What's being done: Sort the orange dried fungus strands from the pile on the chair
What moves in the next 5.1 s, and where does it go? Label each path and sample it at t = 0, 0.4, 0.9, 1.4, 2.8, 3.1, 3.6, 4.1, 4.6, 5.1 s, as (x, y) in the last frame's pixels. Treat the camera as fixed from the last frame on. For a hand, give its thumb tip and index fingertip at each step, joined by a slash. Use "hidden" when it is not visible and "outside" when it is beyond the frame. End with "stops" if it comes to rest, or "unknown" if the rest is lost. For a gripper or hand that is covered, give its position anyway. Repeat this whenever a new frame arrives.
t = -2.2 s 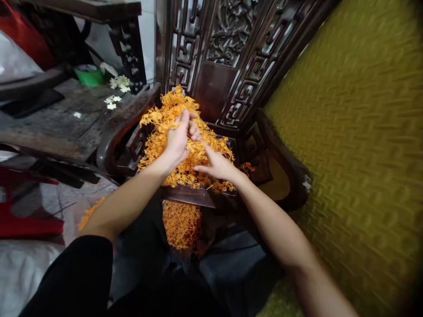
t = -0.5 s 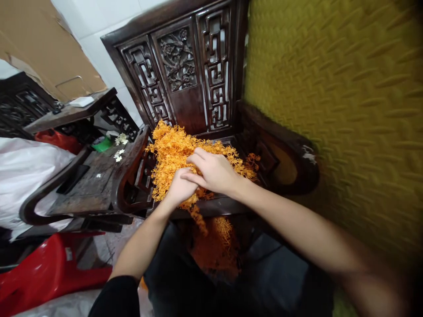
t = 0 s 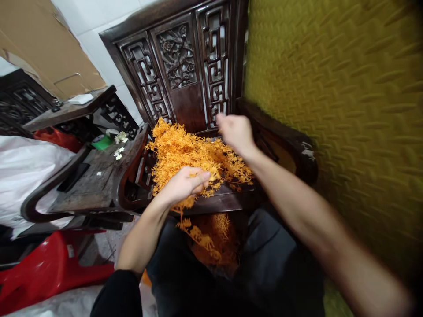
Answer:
branched orange fungus sprig: (206, 178) (201, 167) (201, 171) (200, 174) (196, 175) (196, 169) (199, 179) (191, 172) (192, 178) (190, 171)
handful of orange fungus bits: hidden hidden hidden hidden hidden hidden (227, 119) (225, 132) (223, 142) (226, 141)
left hand: (212, 169)/(206, 183) (203, 158)/(204, 171) (206, 161)/(202, 173) (201, 157)/(201, 168) (202, 155)/(199, 166) (196, 153)/(193, 163) (202, 162)/(197, 171) (183, 151)/(186, 149) (191, 158)/(187, 155) (179, 146)/(190, 147)
right hand: (217, 117)/(227, 135) (206, 134)/(207, 143) (193, 145)/(201, 156) (196, 137)/(205, 152) (199, 148)/(203, 158) (203, 143)/(200, 141) (214, 124)/(218, 131) (190, 159)/(191, 159) (215, 134)/(221, 134) (187, 165)/(186, 158)

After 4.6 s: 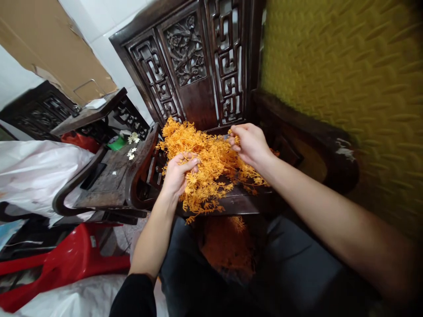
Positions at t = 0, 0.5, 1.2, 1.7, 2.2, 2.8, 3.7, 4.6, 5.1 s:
branched orange fungus sprig: (201, 180) (198, 172) (201, 178) (204, 174) (208, 179) (198, 171) (202, 172) (210, 177) (199, 170)
handful of orange fungus bits: (236, 140) (239, 139) (244, 138) (237, 138) (230, 139) hidden hidden (232, 139) (235, 137)
left hand: (200, 159)/(196, 155) (187, 147)/(198, 147) (198, 163)/(197, 163) (207, 160)/(202, 163) (211, 161)/(208, 168) (191, 146)/(194, 151) (204, 158)/(204, 149) (219, 162)/(213, 165) (202, 150)/(197, 155)
right hand: (227, 132)/(233, 132) (196, 166)/(194, 159) (231, 122)/(237, 126) (201, 155)/(194, 148) (219, 129)/(221, 135) (202, 163)/(199, 156) (204, 160)/(195, 154) (221, 125)/(225, 135) (197, 160)/(200, 158)

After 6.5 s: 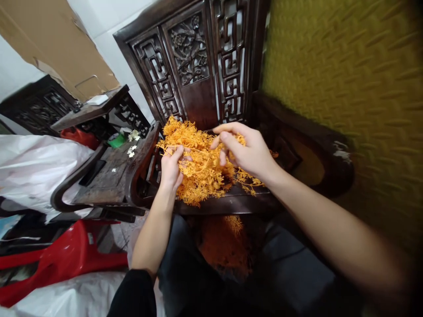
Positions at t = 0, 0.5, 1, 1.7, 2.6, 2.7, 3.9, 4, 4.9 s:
branched orange fungus sprig: (197, 167) (201, 170) (185, 161) (194, 168) (199, 165) (199, 163) (196, 154) (196, 154) (200, 159)
handful of orange fungus bits: (239, 140) hidden hidden (216, 156) (239, 131) (230, 140) (213, 154) (214, 155) (228, 141)
left hand: (184, 146)/(180, 149) (199, 149)/(194, 158) (180, 143)/(179, 152) (183, 148)/(182, 150) (190, 149)/(187, 151) (190, 147)/(187, 150) (199, 153)/(197, 153) (197, 151)/(195, 151) (196, 152)/(191, 156)
right hand: (222, 131)/(212, 133) (206, 162)/(193, 158) (193, 176)/(198, 176) (199, 161)/(204, 162) (230, 129)/(228, 126) (218, 138)/(209, 133) (200, 155)/(202, 156) (199, 155)/(202, 158) (210, 138)/(215, 142)

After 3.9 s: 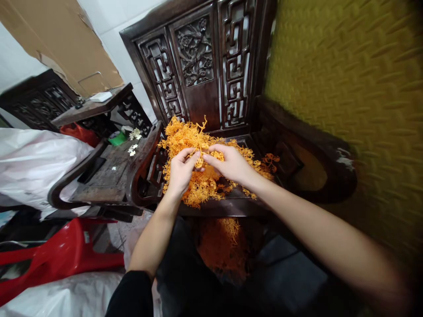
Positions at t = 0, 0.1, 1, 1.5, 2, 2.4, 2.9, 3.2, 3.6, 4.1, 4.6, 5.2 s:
branched orange fungus sprig: (200, 154) (200, 155) (204, 160) (200, 156) (199, 163) (163, 150) (189, 150) (191, 149) (197, 147) (210, 141) (168, 142) (151, 147)
handful of orange fungus bits: (217, 155) (218, 155) (233, 142) (244, 137) (253, 133) (260, 130) (208, 161) (202, 178) (209, 173) (212, 173) (215, 174) (223, 157)
left hand: (203, 153)/(201, 153) (201, 151)/(199, 151) (200, 153)/(194, 156) (199, 155)/(193, 156) (192, 154)/(186, 154) (172, 156)/(166, 159) (188, 148)/(187, 150) unknown
right hand: (204, 155)/(206, 156) (203, 156)/(205, 159) (215, 138)/(220, 143) (205, 160)/(201, 155) (213, 146)/(210, 149) (244, 124)/(247, 130) (193, 163)/(195, 166) (190, 175)/(198, 185) (196, 173)/(187, 173) (205, 160)/(204, 159) (200, 181)/(195, 185) (202, 169)/(193, 165)

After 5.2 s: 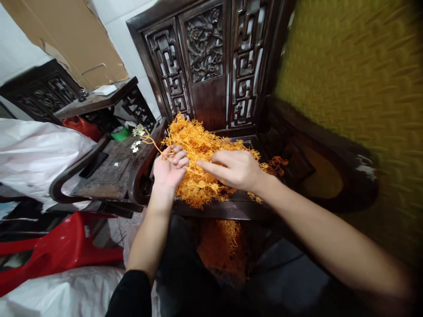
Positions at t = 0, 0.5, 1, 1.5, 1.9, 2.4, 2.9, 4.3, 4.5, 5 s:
leafy orange fungus sprig: hidden (218, 134) (205, 157) (206, 164) (203, 159) (186, 157) (176, 138) (207, 175) (207, 176) (204, 171)
handful of orange fungus bits: (233, 159) (239, 145) (229, 152) (218, 168) (225, 156) (248, 145) (210, 185) hidden hidden (222, 170)
left hand: (174, 147)/(171, 152) (183, 156)/(179, 166) (188, 159)/(188, 148) (200, 151)/(205, 152) (200, 156)/(192, 153) (184, 153)/(177, 154) (193, 148)/(181, 150) (207, 156)/(195, 159) (210, 160)/(197, 162) (204, 155)/(189, 159)
right hand: (209, 170)/(199, 166) (219, 143)/(221, 147) (209, 151)/(213, 154) (200, 174)/(204, 175) (206, 158)/(205, 155) (234, 135)/(236, 142) (195, 172)/(197, 181) (210, 175)/(204, 155) (208, 175)/(200, 162) (207, 171)/(204, 169)

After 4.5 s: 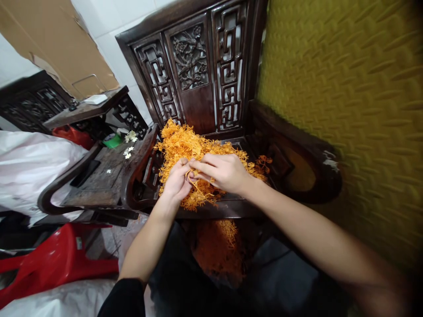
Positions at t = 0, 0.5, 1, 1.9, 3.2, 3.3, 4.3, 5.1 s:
leafy orange fungus sprig: (196, 177) (192, 172) (195, 168) (196, 161) (195, 159) (198, 160) (196, 166) (196, 171)
handful of orange fungus bits: hidden (209, 171) (212, 159) (221, 154) (217, 159) (218, 159) (214, 160) (213, 166)
left hand: (198, 162)/(186, 165) (191, 158)/(179, 162) (193, 161)/(182, 163) (189, 159)/(185, 152) (191, 160)/(189, 163) (196, 160)/(188, 164) (198, 164)/(187, 170) (200, 176)/(188, 177)
right hand: (197, 176)/(189, 164) (195, 172)/(192, 171) (198, 160)/(199, 161) (206, 157)/(206, 156) (200, 161)/(199, 154) (201, 158)/(200, 160) (194, 159)/(200, 166) (197, 170)/(191, 161)

